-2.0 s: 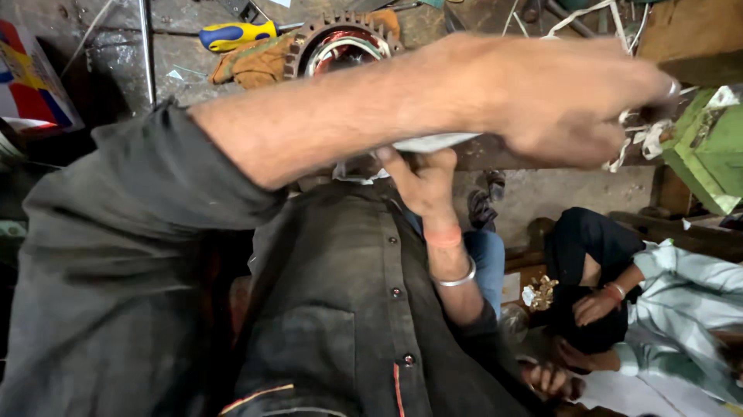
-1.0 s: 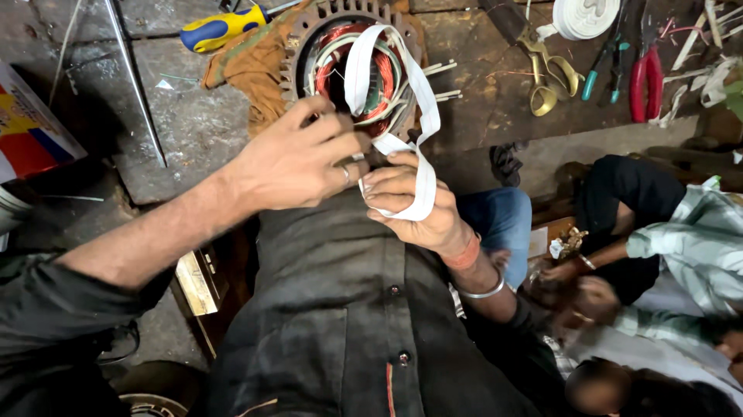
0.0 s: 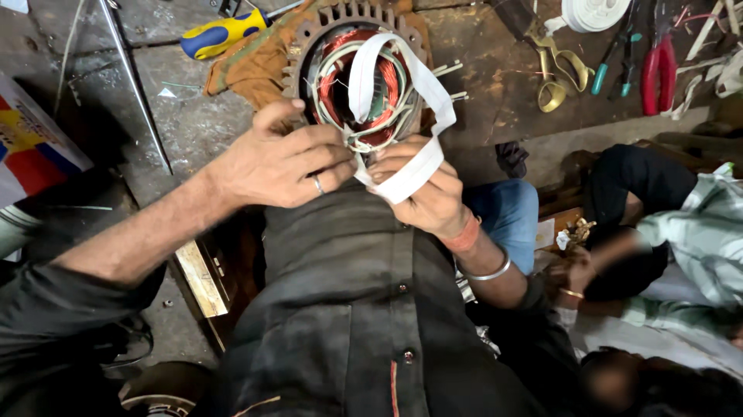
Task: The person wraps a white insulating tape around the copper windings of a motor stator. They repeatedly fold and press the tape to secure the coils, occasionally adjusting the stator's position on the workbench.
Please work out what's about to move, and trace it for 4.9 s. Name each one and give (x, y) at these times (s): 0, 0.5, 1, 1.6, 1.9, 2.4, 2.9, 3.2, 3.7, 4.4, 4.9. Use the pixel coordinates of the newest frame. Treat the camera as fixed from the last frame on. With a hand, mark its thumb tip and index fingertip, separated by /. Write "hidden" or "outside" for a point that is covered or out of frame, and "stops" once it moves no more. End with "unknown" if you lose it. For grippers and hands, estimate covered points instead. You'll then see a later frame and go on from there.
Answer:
white insulating tape strip: (439, 104) (429, 94) (429, 98) (430, 100) (431, 103) (432, 103) (433, 105) (433, 103) (420, 90) (409, 80) (412, 79)
motor stator with copper windings: (358, 79) (349, 38) (340, 18) (342, 24) (351, 32) (356, 43) (360, 46) (355, 41) (372, 36) (391, 72) (380, 80)
left hand: (333, 169)/(347, 165) (347, 171)/(346, 163) (351, 175)/(357, 164) (352, 170)/(347, 164) (349, 165)/(342, 162) (348, 164)/(335, 166) (351, 159)/(337, 163) (351, 163)/(333, 166) (344, 160)/(353, 152) (340, 154)/(336, 153) (340, 149)/(337, 149)
right hand: (371, 176)/(375, 169) (380, 151)/(390, 139) (375, 173)/(372, 156) (390, 181)/(374, 169) (388, 175)/(375, 165) (381, 160)/(384, 138) (382, 165)/(383, 149) (384, 165)/(382, 144) (400, 159)/(392, 135) (406, 151)/(400, 119) (411, 144)/(414, 125)

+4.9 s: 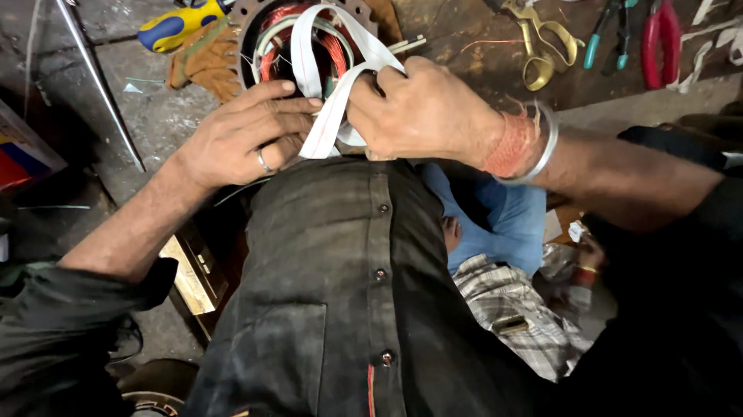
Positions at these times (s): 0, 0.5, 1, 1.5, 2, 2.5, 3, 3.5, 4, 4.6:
white insulating tape strip: (369, 56) (362, 56) (362, 66) (343, 74) (343, 65) (346, 59) (354, 67) (354, 72) (373, 126) (338, 163)
motor stator with copper windings: (304, 49) (310, 47) (311, 48) (313, 46) (314, 45) (313, 51) (317, 60) stops
left hand: (301, 135)/(296, 135) (302, 133)/(301, 131) (305, 138)/(304, 138) (312, 150)/(306, 126) (308, 136)/(301, 122) (297, 146)/(314, 133) (304, 150)/(317, 111) (312, 141)/(314, 109) (320, 142)/(314, 108) (319, 136)/(310, 106)
right hand: (377, 127)/(376, 106) (362, 129)/(361, 99) (328, 159)/(339, 117) (336, 139)/(338, 128) (342, 127)/(349, 120) (333, 110)/(340, 104) (358, 108)/(367, 102) (370, 156)/(383, 157) (457, 261)/(460, 262) (342, 182)/(332, 177)

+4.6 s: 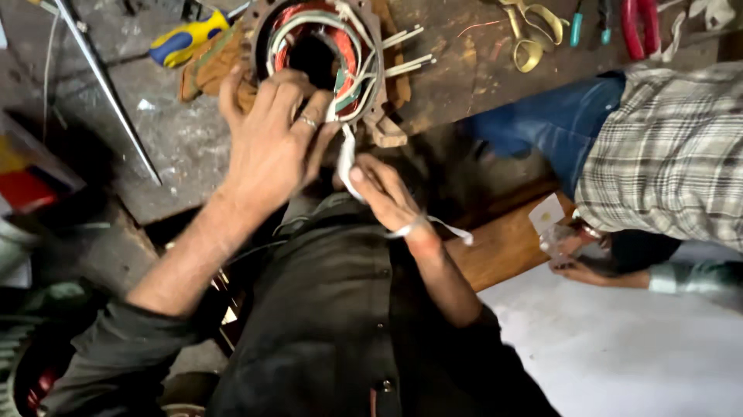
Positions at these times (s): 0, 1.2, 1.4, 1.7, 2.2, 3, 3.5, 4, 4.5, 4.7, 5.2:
white insulating tape strip: (347, 156) (391, 179) (397, 194) (388, 191) (391, 200) (426, 167) (381, 180) (371, 179) (364, 169) (375, 218) (382, 231)
left hand: (331, 127)/(321, 99) (335, 109)/(311, 93) (335, 110)/(311, 90) (342, 99)/(314, 79) (356, 103)/(325, 80) (325, 124)/(318, 104) (346, 182)/(359, 163) (329, 186)/(346, 163) (354, 161)/(363, 139) (385, 148)/(410, 116) (344, 130)/(326, 124)
right hand: (353, 174)/(342, 171) (425, 136)/(412, 169) (436, 150)/(424, 184) (432, 150)/(420, 182) (426, 154)/(412, 185) (455, 179)/(448, 197) (422, 222)/(407, 226) (419, 203)/(417, 193) (373, 156)/(373, 146) (403, 157)/(385, 147) (409, 152)/(394, 163)

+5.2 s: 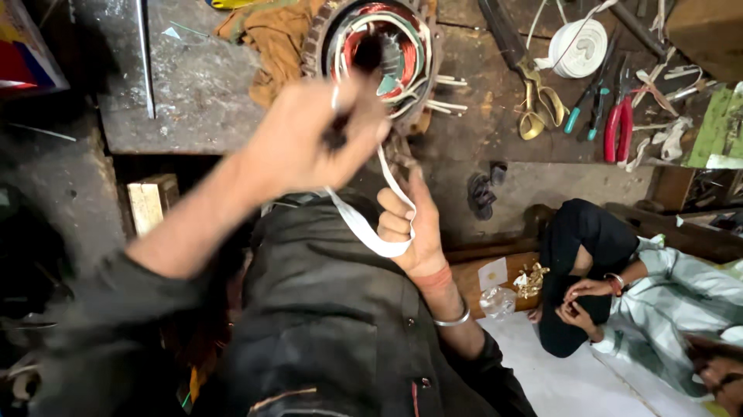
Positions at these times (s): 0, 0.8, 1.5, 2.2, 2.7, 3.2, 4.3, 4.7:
white insulating tape strip: (374, 237) (367, 153) (365, 138) (509, 249) (501, 205) (373, 197) (225, 190) (225, 190)
left hand: (383, 131)/(372, 118) (337, 166)/(363, 152) (367, 175)/(388, 156) (375, 251)/(393, 236) (382, 233)/(374, 217) (431, 208)/(432, 200) (393, 146)/(388, 154) (469, 148)/(465, 146)
right hand: (413, 176)/(398, 180) (393, 171)/(395, 155) (346, 221)/(372, 208) (723, 260)/(736, 261) outside (440, 245)/(433, 243) (423, 100)/(428, 100) (458, 60)/(458, 57)

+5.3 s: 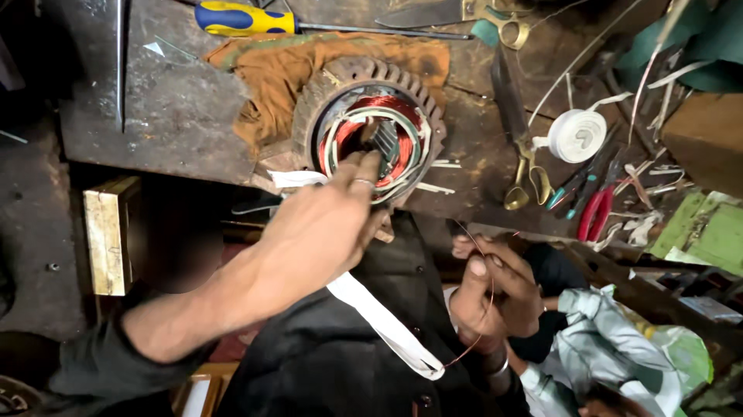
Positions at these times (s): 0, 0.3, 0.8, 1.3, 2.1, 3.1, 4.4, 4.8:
white insulating tape strip: (377, 319) (382, 312) (392, 304) (390, 305) (416, 297) (413, 291) (337, 204) (448, 260)
motor stator with copper windings: (369, 133) (369, 133) (366, 129) (357, 110) (362, 119) (364, 126) (386, 207) (386, 207)
thin copper wire needle: (489, 295) (493, 289) (440, 263) (444, 249) hidden hidden hidden hidden
left hand: (375, 218)/(371, 161) (368, 208)/(372, 150) (356, 239)/(385, 196) (365, 233)/(371, 215) (373, 249)/(368, 238) (369, 250)/(360, 245) (370, 280)/(348, 272) (368, 232)/(360, 179)
right hand: (477, 259)/(491, 254) (479, 251)/(491, 249) (437, 190)/(440, 190) (413, 191)/(412, 179) (421, 204)/(425, 191) (400, 195)/(387, 171) (382, 241)/(369, 237) (602, 381)/(625, 402)

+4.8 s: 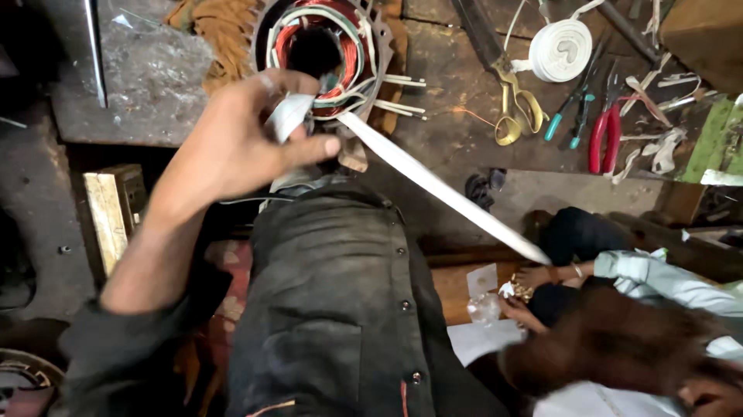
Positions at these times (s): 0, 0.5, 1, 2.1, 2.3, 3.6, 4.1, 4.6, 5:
white insulating tape strip: (430, 185) (419, 184) (383, 108) (372, 81) (371, 81) (385, 68) (387, 75) stops
left hand: (329, 148)/(314, 97) (393, 181)/(429, 115) unknown
right hand: (638, 313)/(668, 331) (409, 165)/(426, 131) (351, 130)/(351, 119) (326, 182)/(334, 162) (328, 176)/(339, 158) (338, 170)/(352, 149) (337, 182)/(350, 158) (332, 172)/(324, 150) (339, 153)/(337, 145)

